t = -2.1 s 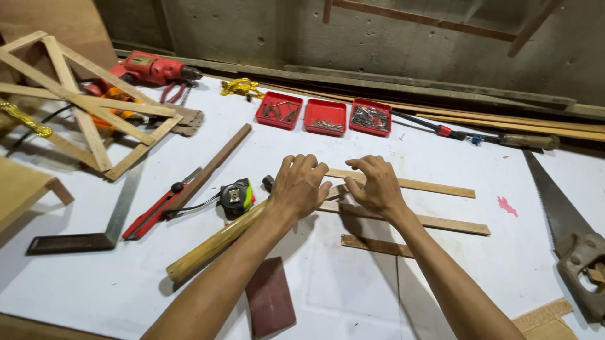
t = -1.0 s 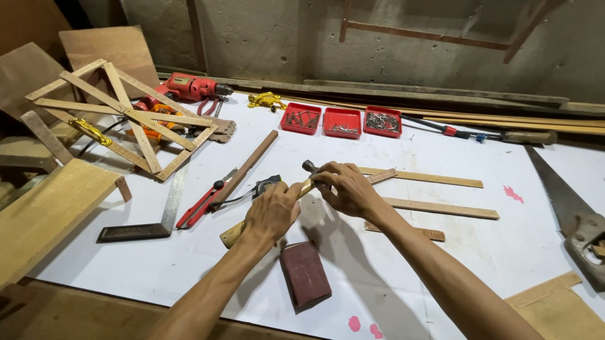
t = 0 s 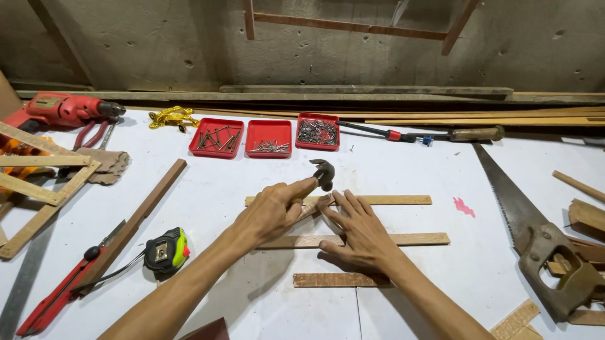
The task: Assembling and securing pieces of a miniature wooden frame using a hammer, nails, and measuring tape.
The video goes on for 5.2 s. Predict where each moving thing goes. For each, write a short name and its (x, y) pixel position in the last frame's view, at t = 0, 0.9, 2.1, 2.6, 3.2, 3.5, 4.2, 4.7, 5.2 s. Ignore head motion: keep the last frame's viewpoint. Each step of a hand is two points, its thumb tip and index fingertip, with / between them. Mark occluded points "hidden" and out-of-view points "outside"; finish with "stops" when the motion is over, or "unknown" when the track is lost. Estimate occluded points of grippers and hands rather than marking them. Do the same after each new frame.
claw hammer with wooden handle: (295, 198) (306, 196) (307, 216) (253, 227) (184, 290) (188, 288) (197, 280) stops
left hand: (297, 202)/(314, 179) (308, 211)/(322, 178) (312, 225)/(321, 192) (258, 235)/(260, 208) (196, 269)/(192, 237) (198, 275)/(192, 240) (416, 297)/(417, 288) outside (599, 327)/(588, 315)
right hand: (320, 247)/(323, 206) (316, 254)/(318, 207) (317, 252)/(322, 210) (311, 245)/(314, 202) (217, 290)/(214, 249) (217, 297)/(217, 253) (475, 339)/(475, 303) outside outside

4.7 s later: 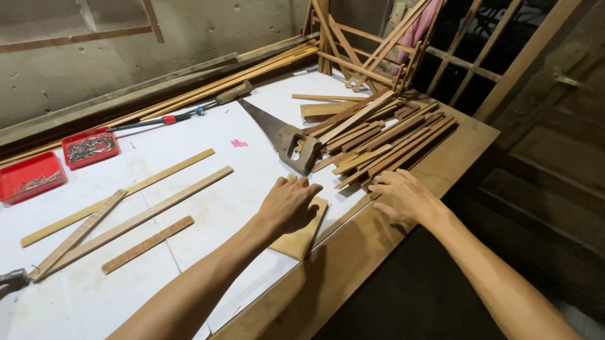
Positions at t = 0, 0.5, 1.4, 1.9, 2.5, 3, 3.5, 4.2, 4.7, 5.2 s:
short wooden strip: (333, 160) (333, 160) (356, 153) (318, 165) (227, 198) (170, 198) (178, 187) (177, 188) (177, 187) (188, 174)
left hand: (314, 208)/(315, 190) (323, 170)/(317, 167) (329, 157)/(334, 162) (284, 173)/(301, 171) (216, 227)/(215, 226) (148, 216)/(154, 212) (153, 201)/(154, 204) (148, 213)/(156, 203) (160, 214)/(156, 204) (182, 205)/(175, 197)
right hand: (374, 208)/(372, 188) (374, 167)/(369, 155) (364, 153)/(357, 141) (336, 157)/(323, 150) (241, 196)/(223, 183) (189, 214)/(180, 190) (184, 203)/(182, 184) (186, 201)/(182, 187) (183, 201)/(177, 182) (178, 169)/(196, 162)

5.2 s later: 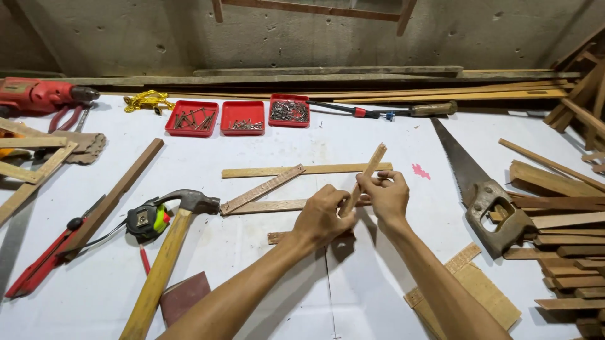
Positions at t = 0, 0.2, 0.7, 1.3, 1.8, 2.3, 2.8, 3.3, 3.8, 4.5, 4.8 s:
short wooden strip: (363, 180) (356, 175) (342, 178) (353, 182) (351, 183) (352, 184) (355, 184) stops
left hand: (353, 215)/(348, 202) (335, 206)/(331, 196) (306, 197)/(302, 197) (349, 198)/(345, 189) (355, 201)/(353, 191) (356, 203)/(352, 189) (359, 210)/(357, 185) (366, 214)/(365, 184) (368, 216)/(363, 185) stops
right hand: (362, 174)/(376, 172) (354, 175)/(362, 161) (351, 185)/(347, 175) (395, 188)/(387, 181) (395, 202)/(393, 192) (393, 204)/(392, 191) (394, 202)/(395, 192) (402, 199)/(401, 191) (405, 202)/(402, 187) (404, 189)/(398, 185) (402, 190)/(392, 176)

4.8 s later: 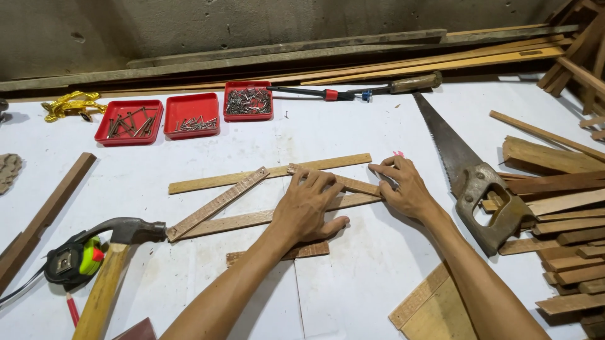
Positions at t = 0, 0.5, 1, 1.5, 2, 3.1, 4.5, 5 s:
left hand: (347, 224)/(338, 187) (347, 224)/(339, 187) (348, 223)/(338, 186) (347, 220)/(337, 186) (347, 221)/(340, 200) (223, 168)/(219, 152) (237, 92)/(236, 89) (224, 102)/(223, 106)
right hand: (384, 185)/(372, 168) (382, 184)/(370, 163) (388, 196)/(386, 191) (381, 191)/(385, 190) (384, 206)/(387, 184) (279, 146)/(278, 129) (250, 94)/(251, 89) (249, 109)/(247, 106)

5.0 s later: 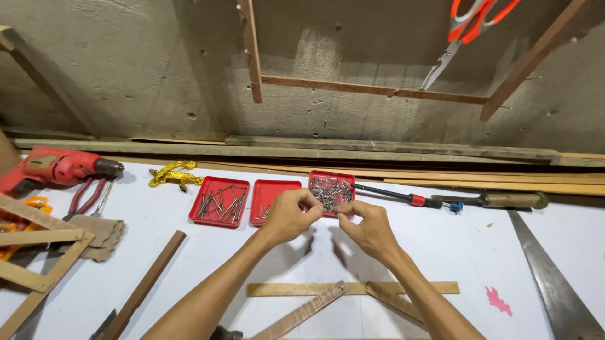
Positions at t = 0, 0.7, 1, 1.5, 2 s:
claw hammer with wooden handle: (225, 334) (225, 334) (225, 334) outside (229, 339)
small metal nail: (334, 212) outside outside outside outside
left hand: (318, 209)/(315, 211) outside outside outside outside
right hand: (341, 217)/(338, 213) outside outside outside outside

